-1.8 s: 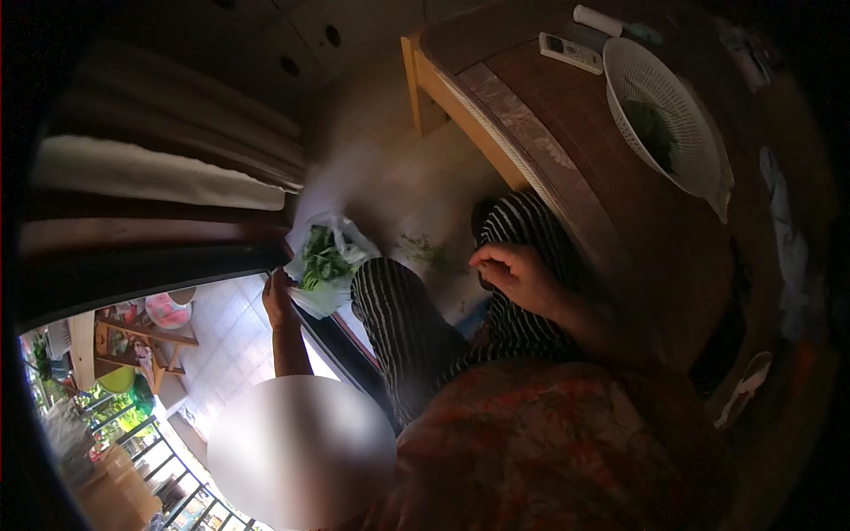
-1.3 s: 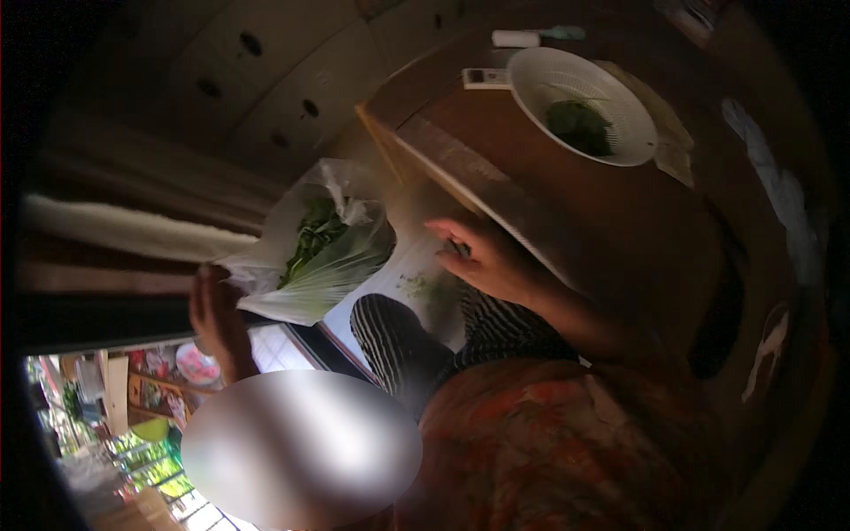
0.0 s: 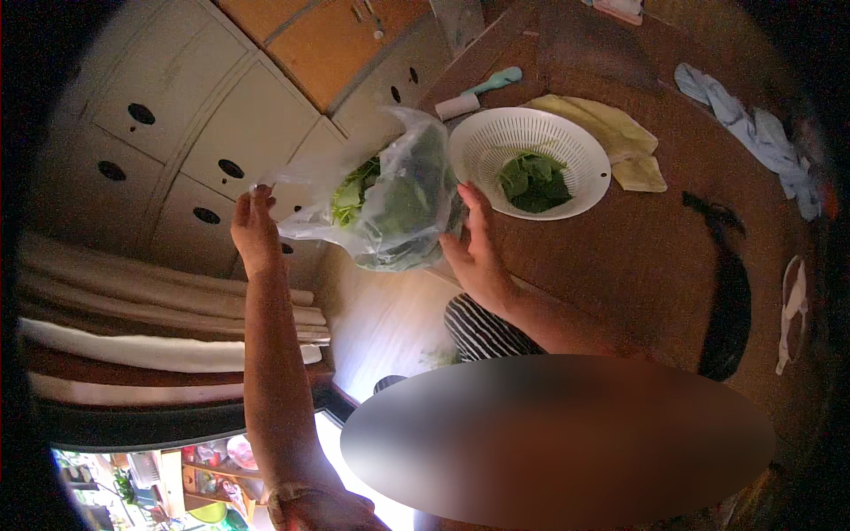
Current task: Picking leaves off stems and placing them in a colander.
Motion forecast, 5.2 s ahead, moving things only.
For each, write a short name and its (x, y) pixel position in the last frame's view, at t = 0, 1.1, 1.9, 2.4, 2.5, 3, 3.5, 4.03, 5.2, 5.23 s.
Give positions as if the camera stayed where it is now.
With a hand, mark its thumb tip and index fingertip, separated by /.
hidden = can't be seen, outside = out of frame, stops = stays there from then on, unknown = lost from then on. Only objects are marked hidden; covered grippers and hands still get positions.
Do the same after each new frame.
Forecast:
clear plastic bag of leafy greens: (382, 196) (393, 204) stops
long green stem with one broad leaf: hidden hidden hidden (402, 222) (398, 219) (395, 339) (387, 386) (403, 386) hidden hidden
left hand: (257, 188)/(266, 186) (369, 249)/(359, 222) (386, 289)/(379, 272) (423, 291)/(412, 262) (421, 302)/(409, 271) (401, 387)/(393, 371) (401, 398)/(401, 387) (420, 408)/(420, 400) (439, 428)/(435, 420) (435, 427)/(431, 420)
right hand: (441, 224)/(447, 195) (447, 275)/(437, 251) (428, 268)/(422, 253) (421, 229)/(404, 215) (418, 224)/(404, 215) (418, 322)/(416, 316) (405, 380)/(406, 376) (431, 422)/(408, 417) (468, 392)/(474, 396) (467, 383)/(472, 388)

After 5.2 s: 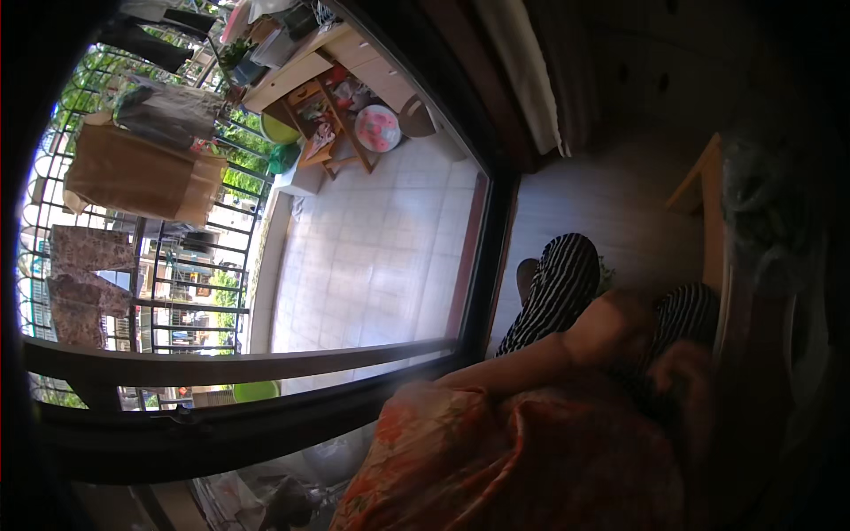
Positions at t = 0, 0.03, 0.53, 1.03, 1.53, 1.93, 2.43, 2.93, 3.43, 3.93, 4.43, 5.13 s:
long green stem with one broad leaf: hidden hidden (636, 318) (659, 316) (655, 302) (654, 312) (657, 318) (657, 307) (663, 288) (664, 285) (654, 279) (614, 194)
left hand: (644, 336)/(652, 330) (644, 332)/(651, 325) (634, 327)/(636, 326) (661, 323)/(663, 327) (646, 318)/(648, 314) (644, 320)/(643, 312) (646, 328)/(650, 317) (646, 315)/(646, 305) (653, 299)/(654, 290) (653, 292)/(654, 284) (653, 266)/(656, 267) (570, 134)/(584, 135)

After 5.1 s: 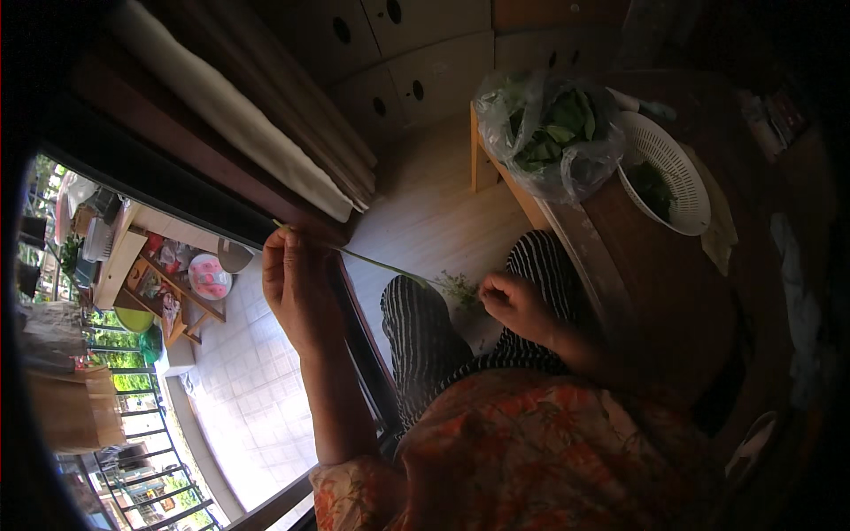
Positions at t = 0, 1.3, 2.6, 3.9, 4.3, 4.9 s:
long green stem with one broad leaf: (352, 254) (282, 287) (467, 287) (469, 284) (470, 281) (376, 246)
left hand: (289, 238)/(302, 228) (213, 286)/(237, 275) (456, 302)/(451, 294) (463, 302)/(461, 289) (458, 286)/(457, 279) (336, 233)/(342, 230)
right hand: (485, 299)/(490, 296) (486, 266)/(493, 265) (480, 289)/(477, 284) (478, 287)/(484, 291) (483, 287)/(486, 291) (480, 292)/(481, 297)

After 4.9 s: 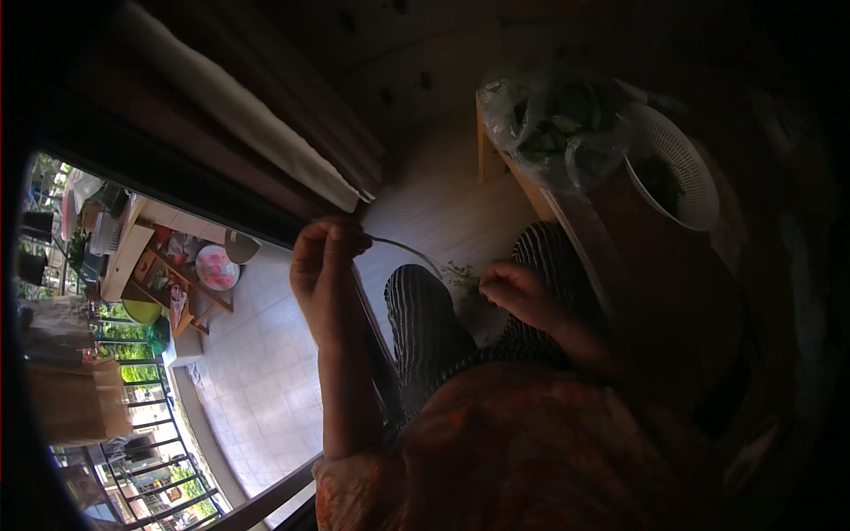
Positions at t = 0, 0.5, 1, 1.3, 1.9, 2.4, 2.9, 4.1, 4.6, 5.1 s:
long green stem with one broad leaf: (379, 240) (352, 242) (361, 244) (397, 251) (450, 274) (453, 274) (392, 258) (442, 271) (436, 268) (473, 276)
left hand: (338, 227)/(344, 224) (300, 235)/(311, 225) (322, 238)/(330, 231) (363, 239)/(372, 237) (446, 287)/(451, 271) (447, 288)/(455, 278) (367, 247)/(371, 240) (429, 276)/(431, 268) (407, 278)/(410, 272) (458, 274)/(460, 275)
right hand: (486, 287)/(487, 292) (499, 289)/(501, 288) (488, 272)/(489, 267) (446, 281)/(438, 282) (464, 278)/(467, 276) (470, 280)/(471, 279) (484, 280)/(484, 280) (458, 268)/(459, 276) (485, 241)/(480, 249) (534, 251)/(535, 246)

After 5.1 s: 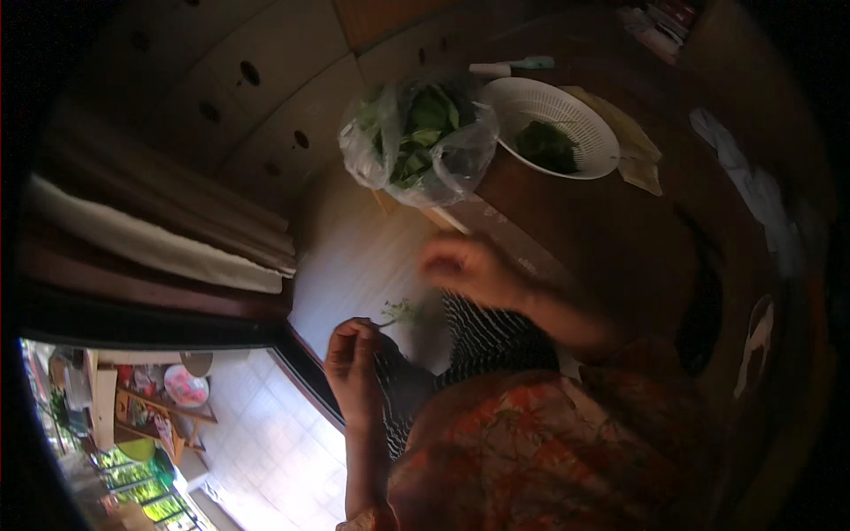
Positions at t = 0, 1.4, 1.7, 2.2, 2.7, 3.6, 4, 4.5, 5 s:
green sprig with several leaves: hidden (433, 123) (425, 131) (435, 117) (442, 236) (361, 285) (360, 289) (357, 288) (385, 317)
left hand: (366, 329)/(369, 328) (430, 335)/(431, 326) (421, 336)/(426, 326) (416, 331)/(422, 321) (377, 309)/(356, 285) (354, 313)/(362, 311) (364, 315)/(371, 301) (360, 311)/(371, 308) (384, 323)/(389, 319)
right hand: (426, 279)/(426, 273) (433, 134)/(435, 128) (437, 134)/(440, 128) (458, 107)/(457, 103) (434, 221)/(429, 216) (391, 296)/(377, 266) (387, 295)/(380, 294) (394, 320)/(357, 310) (395, 314)/(381, 309)

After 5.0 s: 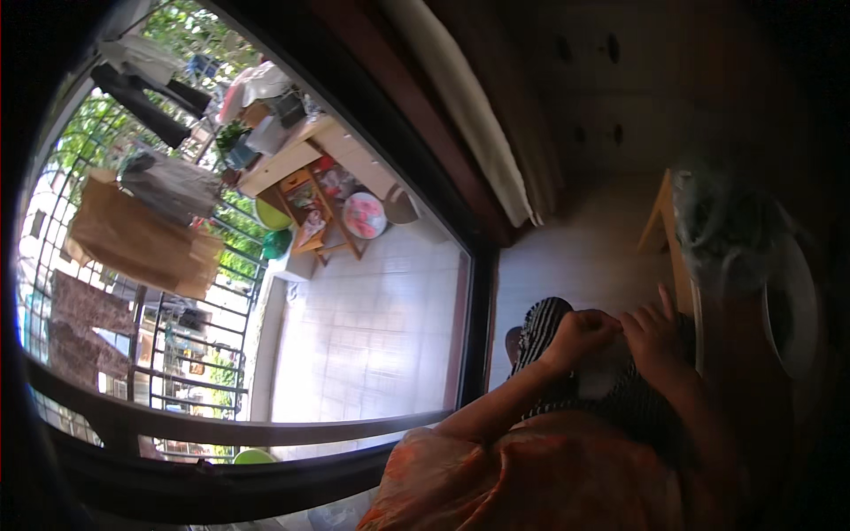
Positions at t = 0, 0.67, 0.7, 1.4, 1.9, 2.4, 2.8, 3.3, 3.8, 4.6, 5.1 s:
green sprig with several leaves: (620, 324) (626, 345) (626, 344) (603, 301) (640, 313) (651, 297) (634, 298) (629, 296) (646, 306) (648, 320) (642, 308)
left hand: (614, 327)/(616, 327) (616, 346)/(619, 334) (616, 348)/(620, 335) (600, 296)/(606, 284) (635, 317)/(640, 313) (644, 306)/(647, 292) (626, 304)/(633, 290) (618, 311)/(621, 295) (633, 316)/(633, 305) (628, 327)/(634, 316) (631, 305)/(634, 301)
right hand: (631, 329)/(626, 316) (629, 344)/(625, 349) (630, 343)/(625, 350) (672, 368)/(661, 371) (802, 297)/(811, 288) (646, 308)/(651, 311) (643, 298)/(640, 309) (659, 293)/(662, 296) (652, 300)/(654, 307) (663, 326)/(665, 321) (648, 316)/(652, 313)

